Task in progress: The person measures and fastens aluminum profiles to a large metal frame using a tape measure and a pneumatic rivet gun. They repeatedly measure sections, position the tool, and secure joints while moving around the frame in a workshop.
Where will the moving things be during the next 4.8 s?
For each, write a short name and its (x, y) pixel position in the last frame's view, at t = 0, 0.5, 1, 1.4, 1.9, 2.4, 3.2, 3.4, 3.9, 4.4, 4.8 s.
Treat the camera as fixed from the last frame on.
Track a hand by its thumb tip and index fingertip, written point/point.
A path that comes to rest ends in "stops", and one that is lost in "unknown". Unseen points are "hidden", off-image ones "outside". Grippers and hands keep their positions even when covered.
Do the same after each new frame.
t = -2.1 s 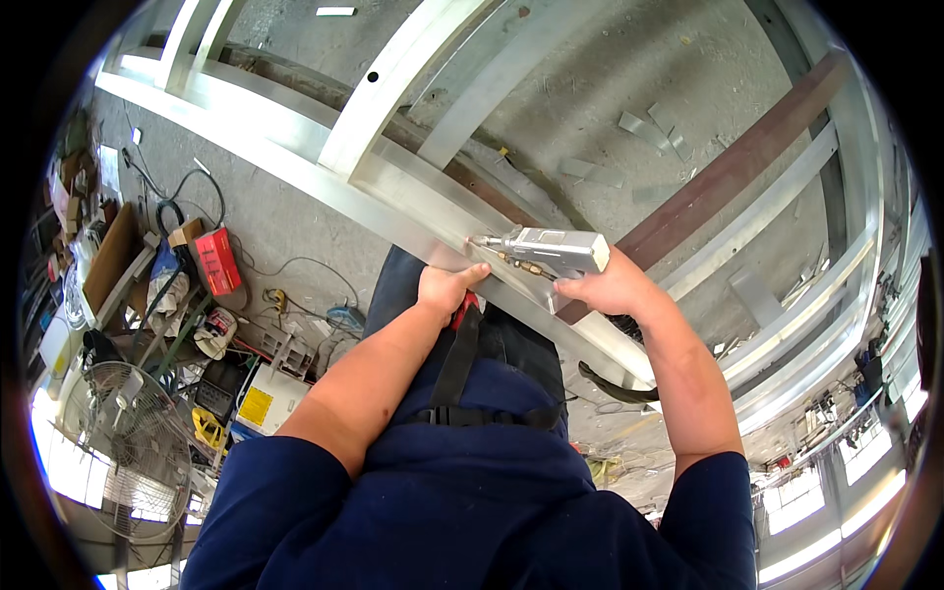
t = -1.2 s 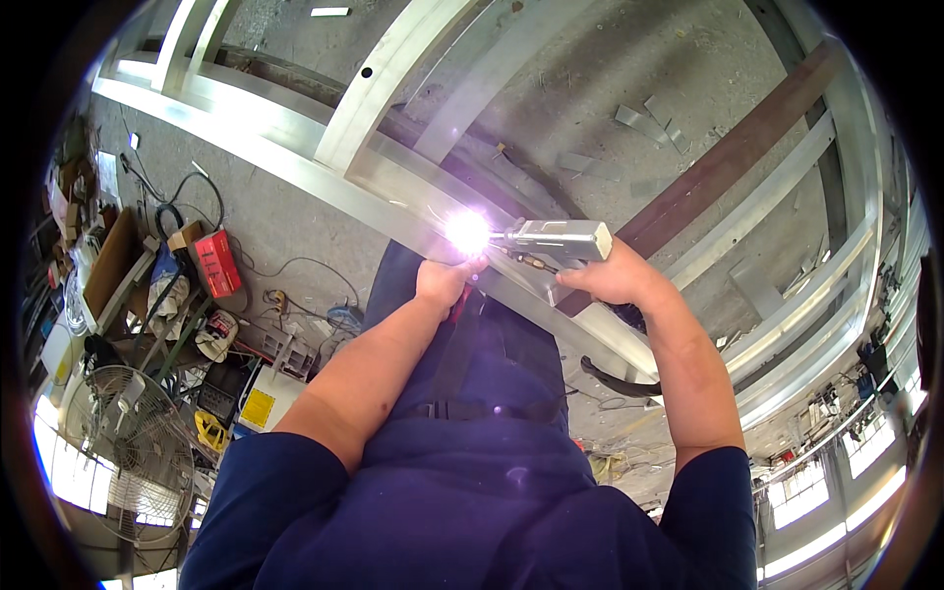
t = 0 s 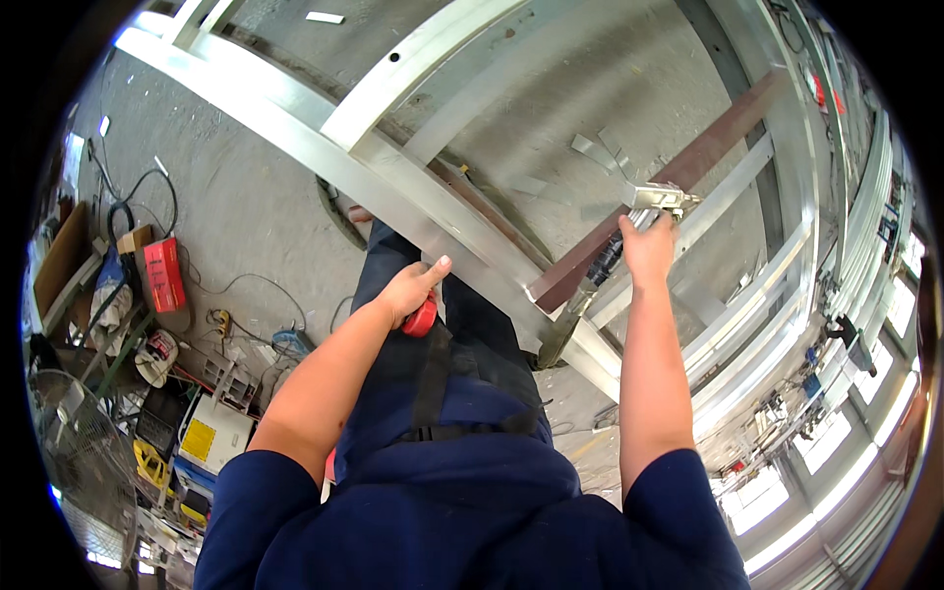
red tape measure: (420, 316) (397, 351) (384, 325) (408, 316) (414, 318) (394, 314) (308, 329) (284, 317) (218, 333) (168, 215) (183, 146)
left hand: (449, 261)/(441, 284) (436, 317)/(428, 300) (394, 290)/(390, 296) (419, 280)/(417, 286) (424, 282)/(423, 292) (407, 278)/(402, 288) (322, 288)/(317, 305) (302, 275)/(296, 293) (215, 285)/(218, 300) (171, 175)/(174, 191) (196, 105)/(198, 123)
right hand: (631, 214)/(664, 214) (427, 317)/(433, 310) (486, 281)/(507, 235) (488, 285)/(509, 236) (489, 286)/(508, 235) (492, 283)/(515, 241) (553, 286)/(565, 269) (598, 270)/(612, 260) (524, 228)/(537, 210) (445, 170)/(464, 155) (306, 222)/(340, 210)

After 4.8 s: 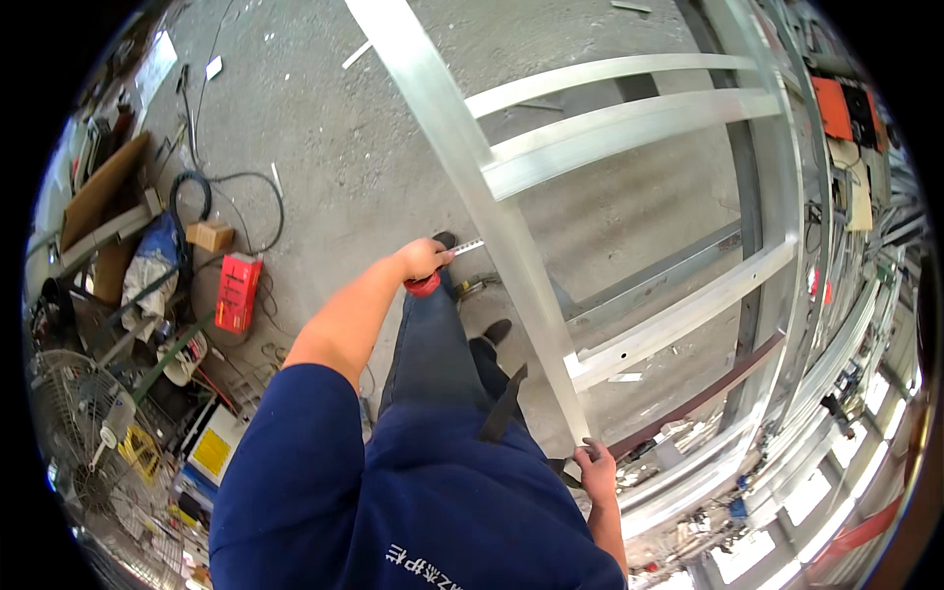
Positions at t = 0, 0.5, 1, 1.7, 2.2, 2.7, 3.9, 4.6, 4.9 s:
red tape measure: (422, 283) (429, 288) (410, 287) (581, 506) (550, 545) (536, 537) (576, 521) stops
aluminum crossbar profile: (692, 467) (692, 467) (692, 467) (692, 467) (692, 467) (692, 467) (692, 467) (664, 469) (663, 472)
left hand: (454, 256)/(441, 267) (458, 259)/(449, 268) (441, 260)/(426, 266) (602, 496)/(591, 496) (610, 533)/(602, 532) (609, 504)/(613, 493) (607, 503)/(610, 493) (629, 492)/(623, 481) (629, 490)/(626, 485)
right hand: (577, 451)/(583, 441) (577, 398)/(584, 387) (565, 405)/(573, 396) (591, 512)/(598, 498) (563, 542)/(561, 536) (546, 535)/(542, 532) (585, 519)/(583, 514) stops

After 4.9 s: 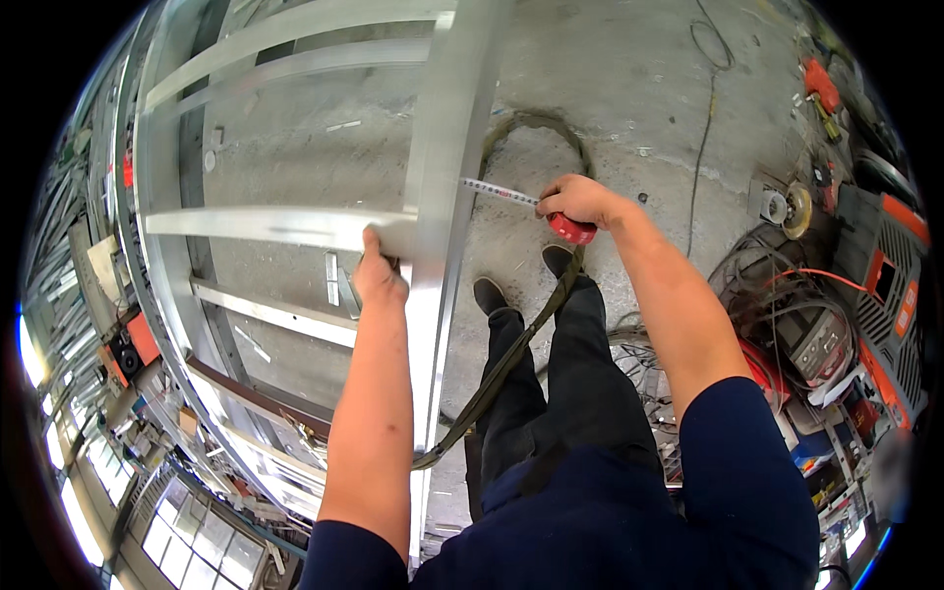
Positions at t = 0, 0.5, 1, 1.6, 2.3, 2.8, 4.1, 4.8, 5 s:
silver welding gun with hose: (307, 432) (307, 432) (307, 432) (307, 432) (307, 432) (307, 432) (324, 499) hidden hidden
red tape measure: (571, 227) (568, 230) (572, 231) (573, 231) (583, 254) (594, 335) (521, 480) (512, 452) hidden
left hand: (367, 233)/(378, 234) (434, 261)/(405, 260) (447, 284)/(407, 270) (444, 288)/(409, 274) (447, 289)/(407, 274) (460, 319)/(415, 303) (523, 477)/(529, 475) (511, 439)/(513, 446) (516, 395)/(516, 402)
right hand: (543, 214)/(542, 214) (540, 215)/(539, 216) (543, 215)/(542, 215) (543, 214)/(542, 215) (559, 232)/(563, 233) (564, 308)/(562, 303) (362, 484)/(340, 466) unknown

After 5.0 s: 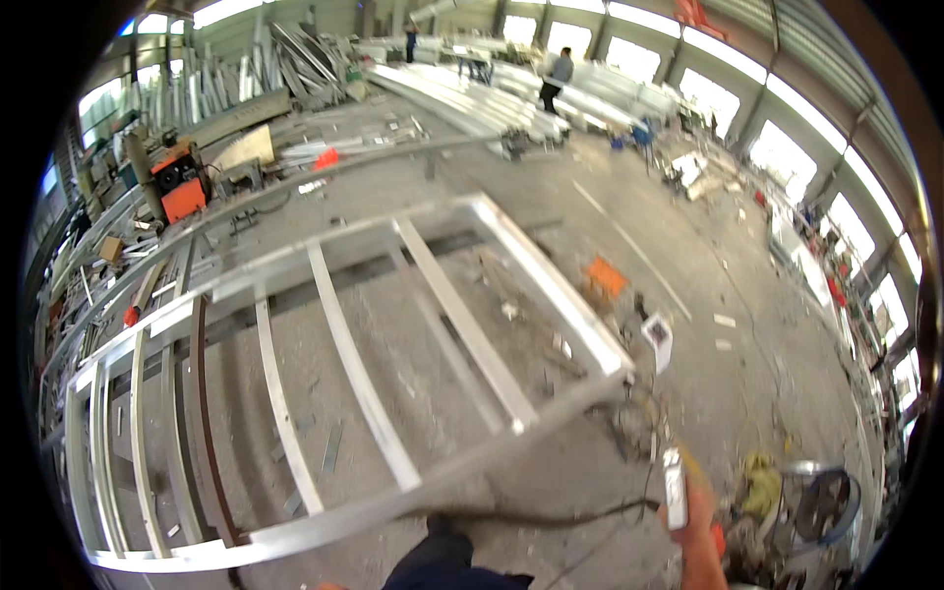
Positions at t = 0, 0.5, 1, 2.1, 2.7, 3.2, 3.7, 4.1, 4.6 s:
silver welding gun with hose: (674, 488) (620, 330) (595, 309) (581, 322) (592, 323) (585, 316) (569, 323) stops
red tape measure: hidden hidden hidden outside outside (508, 565) (479, 493) (489, 515) (499, 534)
left hand: outside (388, 565)/(388, 567) outside (533, 578)/(520, 586) (531, 581)/(518, 589) (498, 549)/(480, 547) (494, 488)/(463, 480) (506, 510)/(478, 508) (508, 523)/(493, 529)
right hand: (665, 505)/(677, 483) (613, 370)/(620, 352) (589, 329)/(599, 321) (577, 344)/(585, 333) (585, 341)/(593, 332) (583, 341)/(592, 337) (499, 466)/(490, 462) (497, 510)/(486, 509) (496, 504)/(493, 499)

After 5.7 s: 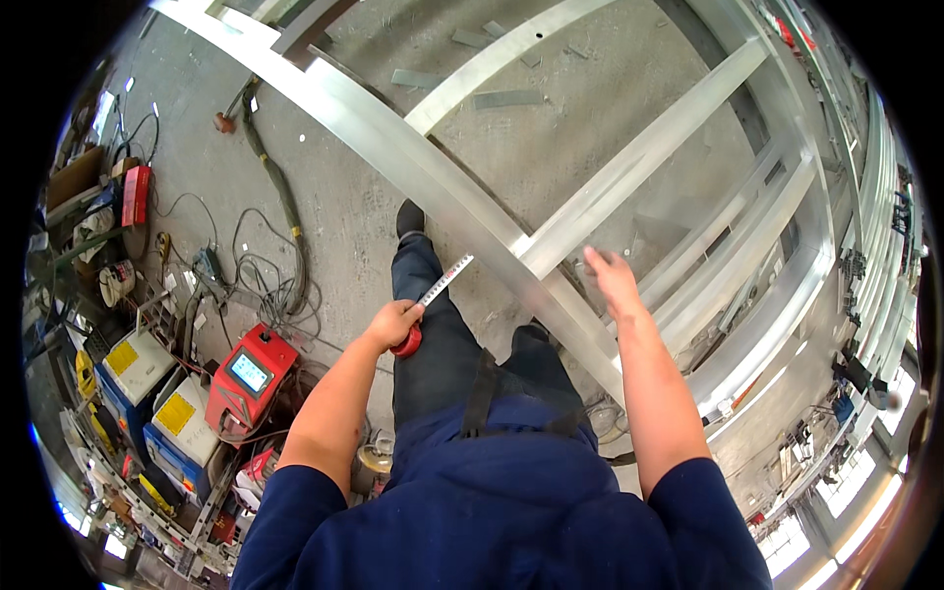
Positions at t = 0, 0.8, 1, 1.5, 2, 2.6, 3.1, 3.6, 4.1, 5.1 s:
silver welding gun with hose: (723, 411) (723, 411) (723, 411) (723, 411) (723, 411) (723, 411) (723, 411) (723, 411) (699, 379) (727, 426)
red tape measure: (406, 341) (426, 325) (427, 323) (429, 325) (432, 326) (415, 317) (493, 303) (488, 305) (467, 289) (470, 297)
left hand: (421, 307)/(417, 322) (442, 291)/(438, 300) (443, 289)/(440, 300) (445, 291)/(442, 299) (446, 291)/(444, 301) (431, 275)/(427, 281) (511, 254)/(489, 282) (512, 256)/(498, 279) (483, 250)/(478, 267) (487, 245)/(472, 269)
right hand: (587, 252)/(588, 255) (550, 242)/(556, 238) (519, 298)/(543, 256) (528, 300)/(548, 263) (530, 295)/(547, 267) (527, 299)/(546, 263) (517, 300)/(544, 255) (513, 303)/(544, 256) (710, 355)/(719, 361) (720, 416)/(727, 417)

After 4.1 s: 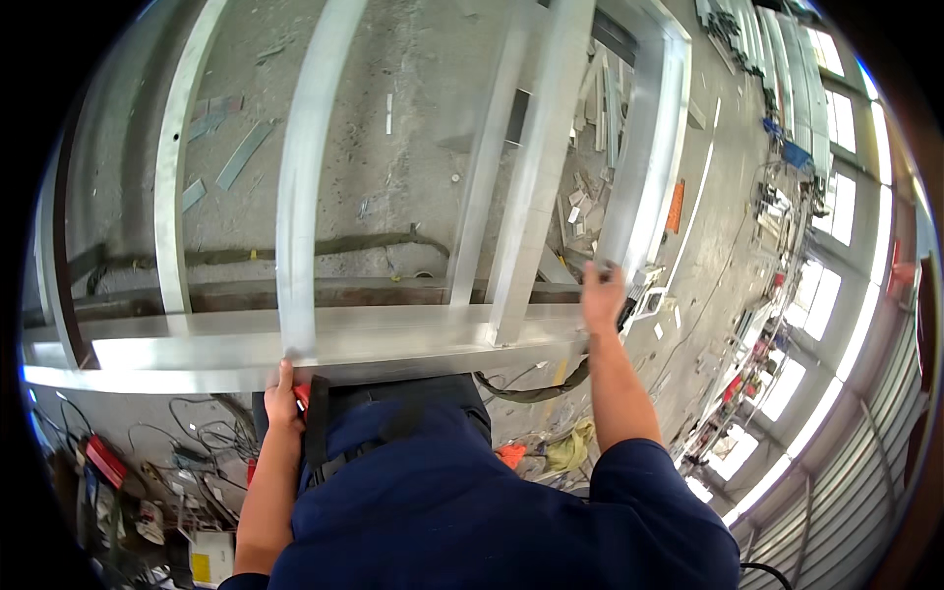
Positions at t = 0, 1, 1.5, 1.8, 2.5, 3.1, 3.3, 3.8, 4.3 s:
silver welding gun with hose: (608, 276) (668, 300) (229, 307) (206, 337) (219, 330) (322, 312) (478, 369) (603, 444) (615, 464)
red tape measure: (301, 395) (307, 398) (320, 388) (318, 392) (317, 392) (316, 388) (317, 384) (263, 424) hidden
left hand: (286, 358)/(299, 365) (284, 354)/(297, 368) (300, 352)/(307, 363) (298, 351)/(303, 356) (296, 352)/(301, 355) (297, 348)/(308, 369) (294, 346)/(305, 366) (273, 395)/(272, 389) (260, 454)/(252, 462)
right hand: (588, 270)/(607, 266) (646, 314)/(657, 308) (332, 316)/(330, 282) (288, 332)/(284, 314) (293, 329)/(288, 316) (391, 321)/(388, 297) (477, 368)/(479, 347) (562, 409)/(562, 405) (557, 413)/(555, 414)

